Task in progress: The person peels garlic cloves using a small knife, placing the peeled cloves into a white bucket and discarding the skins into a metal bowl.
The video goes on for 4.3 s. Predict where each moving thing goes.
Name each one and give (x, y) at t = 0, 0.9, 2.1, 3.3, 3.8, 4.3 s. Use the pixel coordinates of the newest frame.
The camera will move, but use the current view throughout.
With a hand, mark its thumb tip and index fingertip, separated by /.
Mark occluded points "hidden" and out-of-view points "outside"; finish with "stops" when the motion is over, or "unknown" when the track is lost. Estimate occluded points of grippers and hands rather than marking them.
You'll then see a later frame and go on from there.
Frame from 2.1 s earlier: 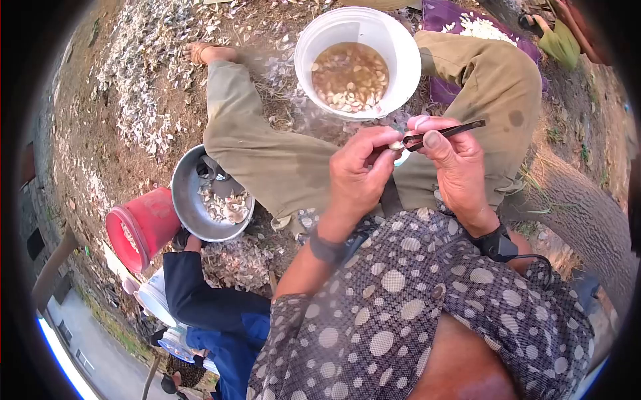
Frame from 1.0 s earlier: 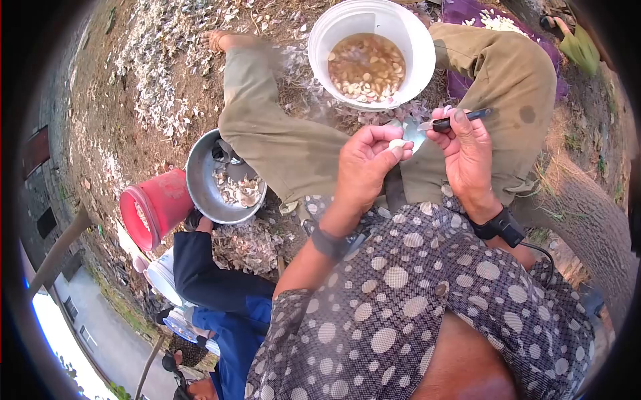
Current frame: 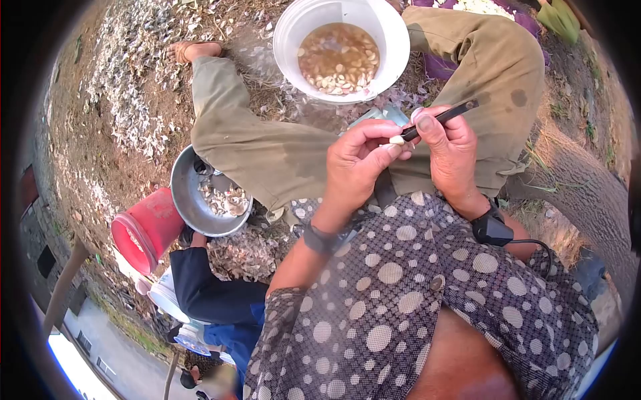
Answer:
small black peeling knife: (440, 119) (450, 103) (448, 99) (444, 103) (439, 74) (445, 83)
left hand: (398, 149)/(396, 130) (405, 144)/(401, 126) (344, 36)/(339, 36) (350, 59)/(357, 52) (359, 71)/(372, 65) (360, 74)/(370, 70)
right hand: (424, 120)/(419, 120) (454, 96)/(444, 100) (445, 100)/(443, 94) (435, 102)/(432, 100) (434, 76)/(429, 71) (443, 84)/(437, 82)

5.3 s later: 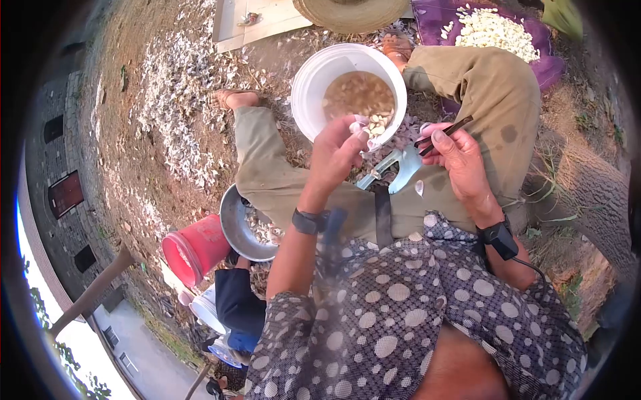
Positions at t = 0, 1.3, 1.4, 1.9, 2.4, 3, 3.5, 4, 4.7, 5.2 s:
small black peeling knife: (445, 134) (402, 177) (403, 176) (405, 166) (420, 151) (410, 182) (413, 178) (403, 177) (387, 177) (415, 163)
small handful of garlic cloves: (358, 127) (367, 182) (368, 183) (373, 185) (347, 182) (366, 188) (377, 203) (377, 205) (366, 190) (359, 189)
left hand: (363, 132)/(365, 121) (365, 183)/(361, 166) (366, 184)/(364, 165) (384, 193)/(379, 165) (347, 188)/(347, 161) (366, 193)/(364, 177) (373, 204)/(378, 187) (376, 211)/(378, 197) (366, 189)/(365, 178) (364, 185)/(360, 180)
right hand: (438, 133)/(424, 133) (388, 178)/(386, 164) (389, 179)/(386, 166) (400, 165)/(393, 167) (422, 141)/(415, 150) (398, 186)/(392, 170) (411, 178)/(401, 180) (403, 168)/(396, 178) (395, 157)/(386, 170) (409, 158)/(400, 163)

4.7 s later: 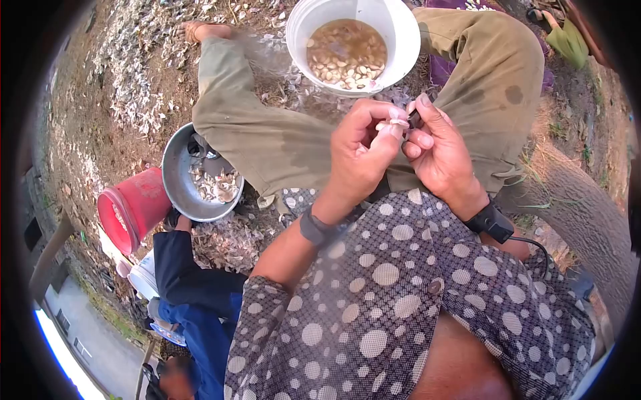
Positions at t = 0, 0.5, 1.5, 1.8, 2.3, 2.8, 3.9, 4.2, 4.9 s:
small black peeling knife: (416, 118) (468, 104) (453, 107) (468, 119) (463, 119) (457, 112) (433, 118) (426, 121) (428, 123)
small handful of garlic cloves: (394, 126) (387, 122) (387, 127) (405, 124) (408, 133) (387, 128) (383, 128) (388, 135) (391, 134)
left hand: (394, 125)/(394, 110) (391, 119)/(398, 108) (398, 132)/(397, 117) (397, 127)/(406, 112) (401, 134)/(412, 123) (398, 134)/(391, 108) (391, 135)/(388, 117) (389, 141)/(393, 129) (390, 127)/(394, 125)
right hand: (430, 97)/(417, 108) (465, 97)/(447, 101) (451, 100)/(439, 103) (450, 119)/(444, 108) (444, 123)/(437, 113) (452, 108)/(437, 108) (418, 123)/(416, 118) (408, 136)/(405, 133) (408, 137)/(404, 138)

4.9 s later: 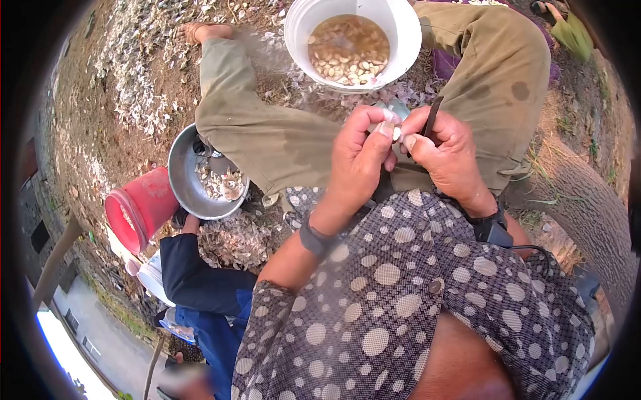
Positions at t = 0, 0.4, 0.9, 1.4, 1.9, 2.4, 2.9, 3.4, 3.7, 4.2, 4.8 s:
small black peeling knife: (429, 122) (424, 121) (426, 117) (434, 113) (441, 124) (429, 124) (413, 127) (407, 139) (418, 131) (419, 130) (441, 114)
small handful of garlic cloves: (392, 133) (386, 133) (364, 123) (364, 129) (384, 136) (387, 133) (384, 146) (385, 150) (385, 135) (384, 134) (404, 127)
left hand: (390, 127)/(395, 124) (383, 130)/(391, 122) (367, 124)/(373, 109) (366, 132)/(370, 116) (348, 101)/(392, 98) (391, 121)/(390, 101) (387, 129)/(388, 107) (390, 136)/(397, 113) (387, 129)/(383, 119) (387, 133)/(391, 128) (395, 120)/(408, 113)
right hand: (409, 136)/(405, 137) (406, 132)/(402, 131) (410, 126)/(414, 135) (419, 124)/(422, 121) (423, 134)/(424, 120) (413, 131)/(420, 118) (407, 139)/(407, 135) (406, 144)/(416, 139) (406, 137)/(411, 135) (415, 132)/(420, 131) (428, 127)/(426, 128)

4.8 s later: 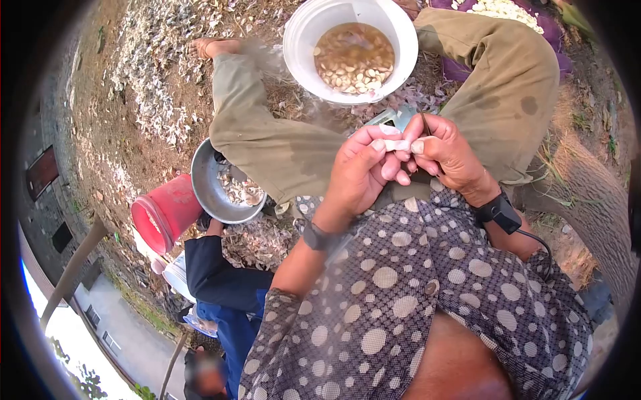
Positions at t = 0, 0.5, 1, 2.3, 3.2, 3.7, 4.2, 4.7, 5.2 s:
small black peeling knife: (427, 130) (451, 115) (452, 131) (483, 114) (455, 94) (451, 74) (456, 102) (438, 123) (443, 104)
small handful of garlic cloves: (391, 146) (402, 113) (429, 121) hidden hidden hidden hidden hidden hidden
small handful of garlic cloves: hidden hidden hidden hidden hidden hidden (355, 59) (340, 56) (354, 69)
left hand: (381, 140)/(394, 131) (393, 90)/(408, 100) (429, 113)/(430, 114) unknown
right hand: (414, 144)/(412, 145) (435, 117)/(433, 126) (432, 137)/(445, 141) (476, 107)/(471, 121) (464, 78)/(444, 88) (448, 67)/(439, 74) (450, 88)/(442, 94) (435, 113)/(428, 112) (423, 109)/(425, 105)

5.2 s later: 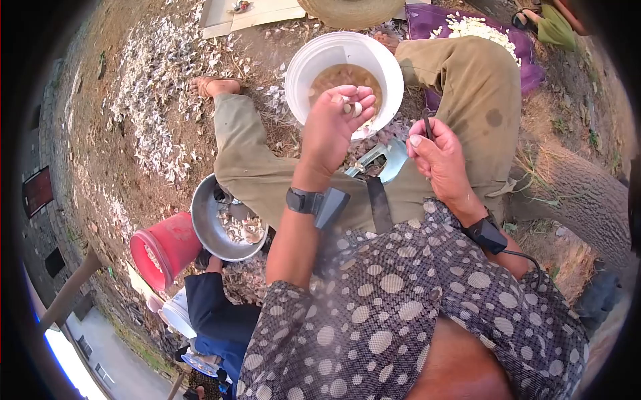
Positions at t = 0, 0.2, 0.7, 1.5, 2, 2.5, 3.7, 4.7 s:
small black peeling knife: (429, 132) (403, 131) (407, 137) (388, 178) (395, 185) (405, 170) hidden (399, 149)
small handful of garlic cloves: (353, 108) (366, 131) (380, 146) (362, 175) (366, 177) (372, 176) hidden (372, 172)
left hand: (340, 95)/(355, 89) (356, 122)/(367, 109) (365, 142)/(369, 132) (367, 170)/(373, 168) (372, 172)/(373, 173) (374, 174)/(378, 169) (394, 159)/(397, 155) (386, 171)/(380, 155)
right hand: (413, 138)/(414, 135) (387, 142)/(388, 130) (389, 139)/(394, 134) (390, 180)/(377, 167) (395, 184)/(379, 171) (389, 175)/(386, 165) (409, 159)/(406, 150) (392, 152)/(385, 159)

